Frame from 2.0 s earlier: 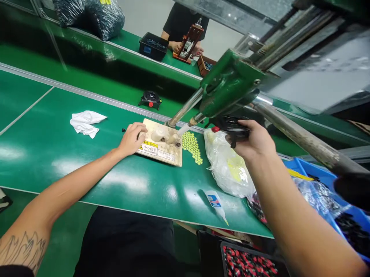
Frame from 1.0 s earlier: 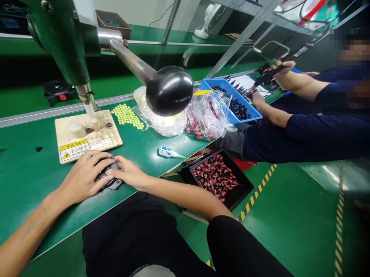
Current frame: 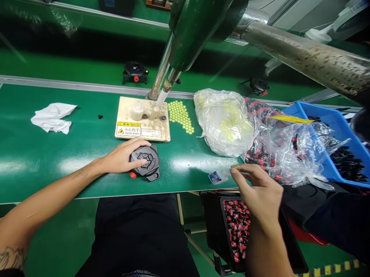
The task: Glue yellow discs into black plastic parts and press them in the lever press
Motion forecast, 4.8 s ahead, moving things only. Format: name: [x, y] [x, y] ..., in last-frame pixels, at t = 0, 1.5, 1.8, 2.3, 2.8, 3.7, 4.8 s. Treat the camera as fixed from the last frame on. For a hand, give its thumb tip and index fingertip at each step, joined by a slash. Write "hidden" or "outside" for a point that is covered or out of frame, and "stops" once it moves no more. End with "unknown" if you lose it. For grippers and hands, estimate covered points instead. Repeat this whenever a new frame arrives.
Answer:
black round plastic part with red cap: [145, 162] [132, 165] stops
white glue bottle with blue label: [223, 175] [184, 118] [179, 127] [173, 143] [173, 143] [173, 144] [174, 147]
left hand: [147, 162]/[152, 147] [138, 161]/[139, 156] stops
right hand: [227, 170]/[232, 171] [184, 115]/[178, 118] [183, 113]/[172, 126] [160, 137]/[160, 140] [160, 139]/[159, 140] [159, 140]/[159, 139] [158, 142]/[159, 141]

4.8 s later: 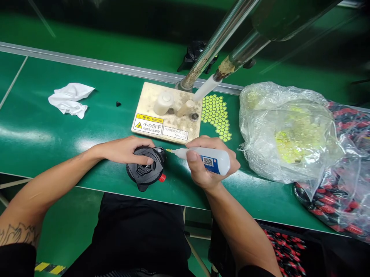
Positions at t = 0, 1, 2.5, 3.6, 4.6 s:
black round plastic part with red cap: [146, 165] [147, 166] [147, 167] [147, 166] [149, 174]
white glue bottle with blue label: [206, 160] [207, 158] [208, 146] [222, 128] [254, 192]
left hand: [154, 163]/[155, 156] [155, 162]/[155, 156] [155, 162]/[152, 157] [155, 162]/[153, 157] [154, 176]/[157, 166]
right hand: [185, 149]/[186, 147] [184, 148]/[185, 146] [193, 137]/[189, 140] [232, 113]/[207, 123] [240, 182]/[243, 179]

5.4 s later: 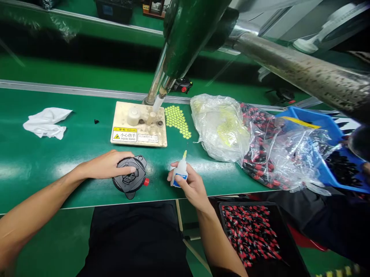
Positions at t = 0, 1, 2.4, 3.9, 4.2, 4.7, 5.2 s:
white glue bottle with blue label: [180, 172] [171, 173] [210, 169] stops
left hand: [138, 168]/[135, 166] [137, 169]/[134, 166] [138, 168]/[134, 167] [137, 170]/[134, 167] [138, 169]/[133, 168] [138, 171]/[131, 169] [132, 173]/[133, 169]
right hand: [176, 174]/[171, 166] [164, 175]/[163, 168] [173, 148]/[178, 136] [143, 161]/[138, 163] [139, 158]/[141, 159] [135, 157]/[144, 164] [139, 164]/[136, 167]

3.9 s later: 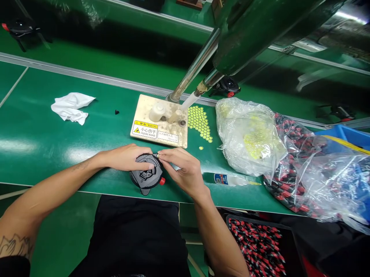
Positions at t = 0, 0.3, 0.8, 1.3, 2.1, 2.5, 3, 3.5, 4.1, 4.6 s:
black round plastic part with red cap: [147, 172] [147, 171] [147, 174] [140, 173] [142, 134] [155, 101] [162, 106] stops
metal press lever with black knob: [356, 42] [356, 42] [356, 42] [356, 42] [356, 42] [356, 42] [356, 42] [313, 81] [276, 115] [277, 113]
small yellow disc: [156, 155] [156, 155] [156, 157] [155, 159] [163, 133] hidden hidden hidden hidden hidden
left hand: [154, 166]/[149, 163] [155, 166]/[148, 163] [155, 168]/[146, 165] [149, 169]/[148, 164] [144, 135]/[141, 113] [159, 96]/[161, 87] [170, 107]/[169, 95] stops
right hand: [162, 159]/[156, 160] [158, 155]/[159, 156] [155, 153]/[161, 162] [157, 162]/[151, 163] [163, 173]/[156, 172] [161, 170]/[155, 173] [199, 173]/[192, 172] unknown

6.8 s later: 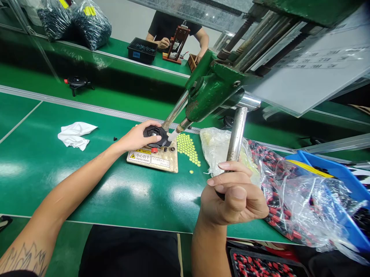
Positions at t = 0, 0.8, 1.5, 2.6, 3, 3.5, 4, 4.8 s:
metal press lever with black knob: [234, 149] [234, 150] [234, 150] [234, 150] [239, 152] [234, 152] [330, 168] [330, 168]
right hand: [237, 185]/[216, 193] [238, 188]/[219, 195] [238, 187]/[220, 196] [235, 187]/[216, 193] [243, 187]/[223, 196] [230, 186]/[217, 196] [240, 180]/[285, 173] [116, 186]/[118, 182]

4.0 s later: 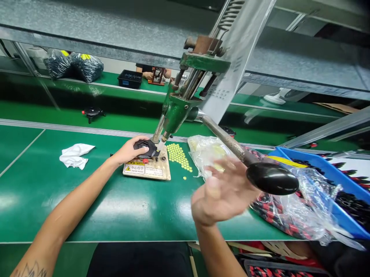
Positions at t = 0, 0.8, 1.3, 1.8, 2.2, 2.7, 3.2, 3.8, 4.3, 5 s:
black round plastic part with red cap: [146, 149] hidden hidden hidden hidden [165, 126] stops
white glue bottle with blue label: hidden [217, 206] [217, 206] [217, 206] [217, 206] [217, 206] [215, 207] [175, 165] [181, 163] [177, 171]
black round plastic part with red cap: [92, 113] [92, 113] [92, 113] [96, 116] [89, 123] [96, 182] [107, 186] [137, 194] [132, 206] [136, 211]
right hand: [206, 174]/[226, 163] [115, 201]/[117, 198] [119, 204]/[119, 202] [120, 201]/[122, 199] [122, 200]/[123, 199] [151, 227]/[152, 227] [209, 207]/[211, 204] [176, 171]/[171, 163] [185, 160]/[179, 166] [177, 164]/[173, 171]

